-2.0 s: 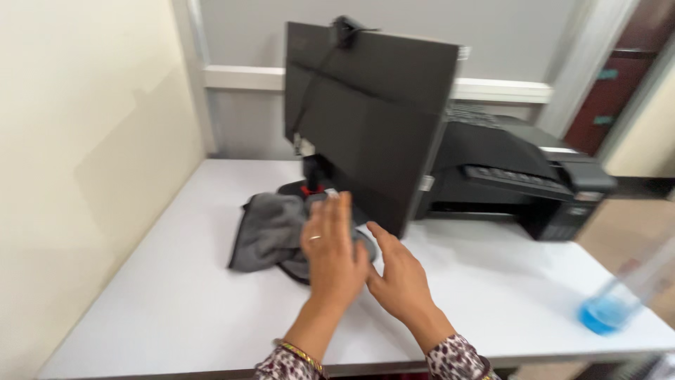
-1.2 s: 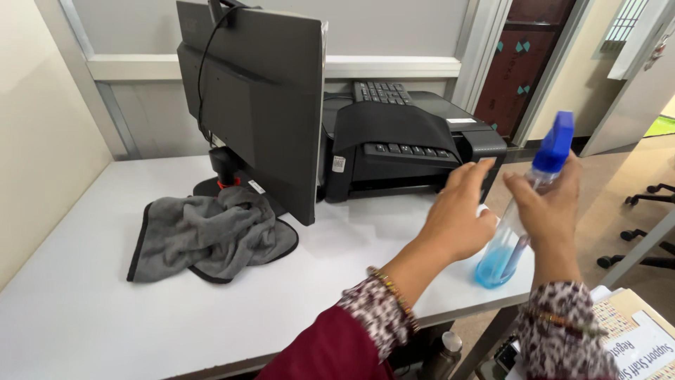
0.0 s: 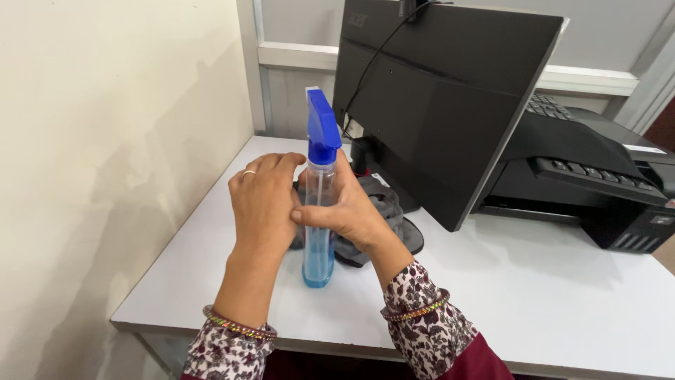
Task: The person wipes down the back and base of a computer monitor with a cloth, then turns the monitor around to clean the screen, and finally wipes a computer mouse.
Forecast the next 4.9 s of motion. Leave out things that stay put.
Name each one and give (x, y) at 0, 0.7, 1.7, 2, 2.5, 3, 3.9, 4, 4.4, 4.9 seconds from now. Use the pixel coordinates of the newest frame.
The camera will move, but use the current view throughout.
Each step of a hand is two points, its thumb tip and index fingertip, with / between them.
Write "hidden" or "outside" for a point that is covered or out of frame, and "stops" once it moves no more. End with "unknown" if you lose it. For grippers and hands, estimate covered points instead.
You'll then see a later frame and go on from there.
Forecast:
clear spray bottle with blue nozzle: (321, 195) (318, 190) (285, 125) stops
left hand: (287, 185)/(301, 160) (298, 190)/(307, 159) (297, 187)/(257, 145) (293, 193)/(259, 148) (288, 191)/(263, 147) (284, 191)/(263, 147) (286, 194)/(264, 148) (290, 197)/(264, 150) (291, 197)/(264, 150) (300, 176)/(287, 136)
right hand: (298, 215)/(309, 147) (303, 203)/(309, 135) (309, 188)/(306, 187) (302, 199)/(299, 199) (302, 206)/(296, 205) (300, 204)/(297, 209) (301, 205)/(297, 211) (301, 204)/(297, 210) (302, 204)/(297, 207) (299, 201)/(285, 201)

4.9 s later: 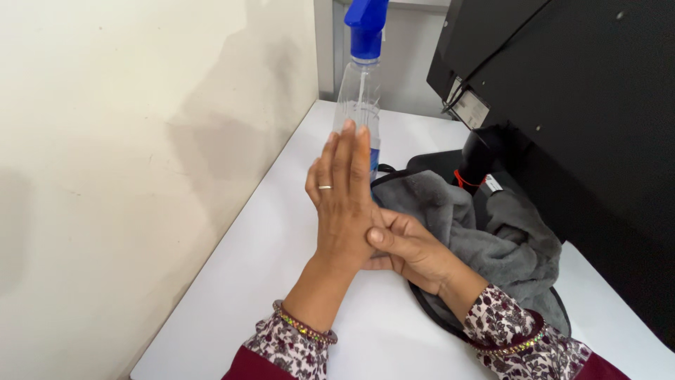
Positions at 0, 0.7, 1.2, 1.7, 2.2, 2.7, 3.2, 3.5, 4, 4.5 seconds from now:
left hand: (373, 188)/(362, 131) (385, 216)/(385, 167) (355, 203)/(365, 169) (362, 196)/(378, 177) (364, 197)/(380, 182) (356, 193)/(374, 177) (363, 203)/(373, 182) (370, 206)/(374, 182) stops
right hand: (370, 233)/(346, 219) (367, 229)/(351, 235) (369, 229)/(362, 220) (372, 230)/(364, 215) (374, 233)/(367, 216) (377, 225)/(377, 202) (369, 233)/(364, 223) stops

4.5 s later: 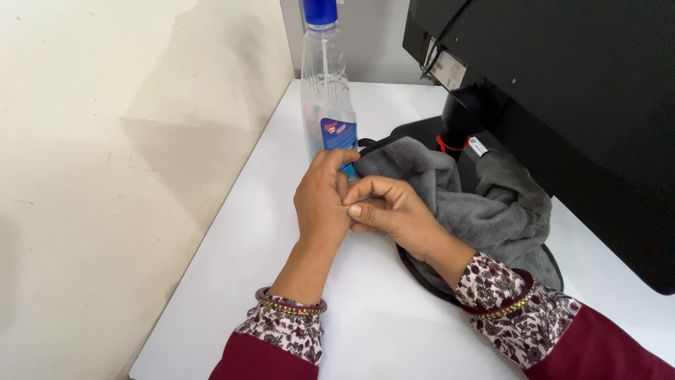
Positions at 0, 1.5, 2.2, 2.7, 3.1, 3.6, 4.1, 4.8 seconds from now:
clear spray bottle with blue nozzle: (328, 92) (315, 93) (416, 176) (432, 168) (390, 174) (290, 132) (237, 127) (232, 120)
gray and pink cleaning cloth: (475, 208) (475, 208) (475, 208) (475, 208) (475, 208) (475, 208) (396, 231) (352, 156)
left hand: (351, 182)/(355, 161) (327, 169)/(286, 132) (267, 157)/(280, 143) (269, 159)/(279, 142) (278, 146)/(290, 140) (319, 171)/(271, 121) (264, 151)/(220, 120) (272, 156)/(208, 133)
right hand: (352, 209)/(349, 205) (267, 66)/outside (410, 95)/(389, 108) (433, 79)/(409, 85) (382, 85)/(370, 94) (397, 179)/(407, 136) (323, 246)/(318, 199) (300, 140)/(309, 119)

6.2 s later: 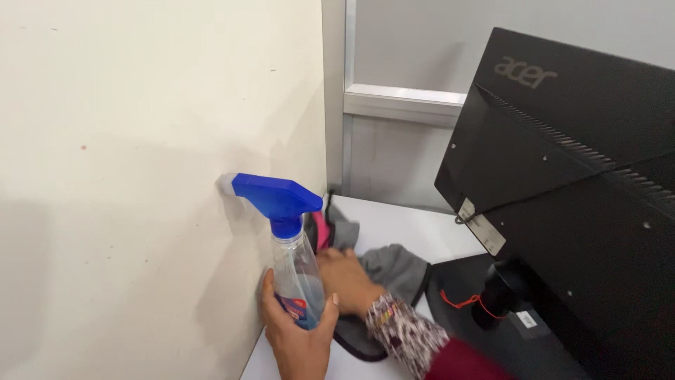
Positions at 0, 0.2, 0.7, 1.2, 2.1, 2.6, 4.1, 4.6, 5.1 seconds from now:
clear spray bottle with blue nozzle: (293, 262) (303, 254) (328, 262) (321, 266) (321, 270) (321, 265) (298, 252) (300, 243) (302, 250)
gray and pink cleaning cloth: (371, 277) (382, 288) (400, 260) (396, 253) (391, 250) (390, 249) (406, 244) (371, 218) (376, 243)
left hand: (334, 299)/(267, 272) (342, 302)/(277, 275) (338, 240)/(310, 194) (312, 213)/(321, 202) (303, 200)/(321, 208) (313, 195)/(325, 203) (294, 189)/(304, 192) (299, 189)/(312, 193) (301, 193)/(312, 198)
right hand: (314, 297)/(307, 269) (323, 309)/(313, 291) (350, 246)/(353, 225) (345, 244)/(351, 223) (347, 239)/(350, 223) (347, 239)/(350, 223) (369, 229)/(378, 211) (323, 204)/(327, 191) (328, 255)/(326, 235)

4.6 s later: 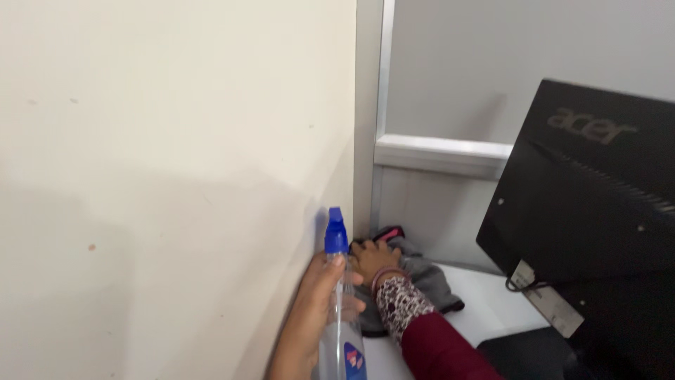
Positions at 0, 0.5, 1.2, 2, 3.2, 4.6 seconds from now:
gray and pink cleaning cloth: (409, 280) (418, 309) (417, 292) (420, 318) (455, 311) (433, 302)
right hand: (351, 259)/(354, 244) (360, 317)/(356, 293) (365, 268)/(369, 251) (372, 307)/(358, 289) (470, 266)/(498, 263) (394, 265)/(413, 251)

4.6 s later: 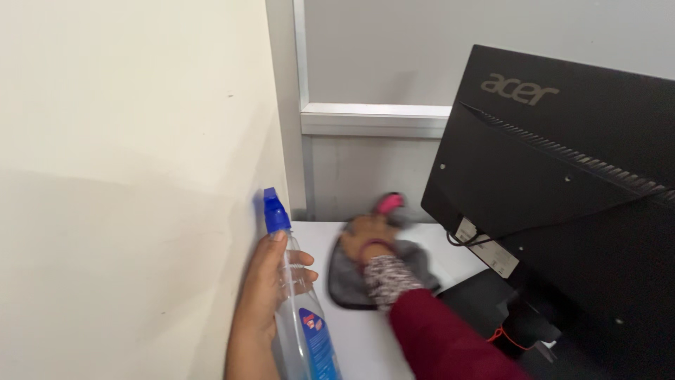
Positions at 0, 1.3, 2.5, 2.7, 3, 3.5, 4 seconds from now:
clear spray bottle with blue nozzle: (298, 296) (292, 294) (279, 277) (264, 277) (257, 283) stops
gray and pink cleaning cloth: (382, 264) (370, 254) (366, 291) (380, 334) outside (387, 368) (373, 338)
black Acer monitor: (570, 206) (570, 206) (570, 206) (570, 206) (570, 206) outside (646, 234)
left hand: (278, 233)/(292, 236) (311, 262)/(252, 207) (292, 258)/(231, 199) (291, 267)/(202, 211) (376, 349)/(368, 289) (422, 363)/(375, 315) (401, 339)/(354, 296)
right hand: (342, 235)/(359, 219) (326, 236)/(336, 216) (329, 280)/(307, 270) (339, 339)/(317, 319) (375, 329)/(360, 309) (511, 356)/(527, 315) (483, 316)/(484, 308)

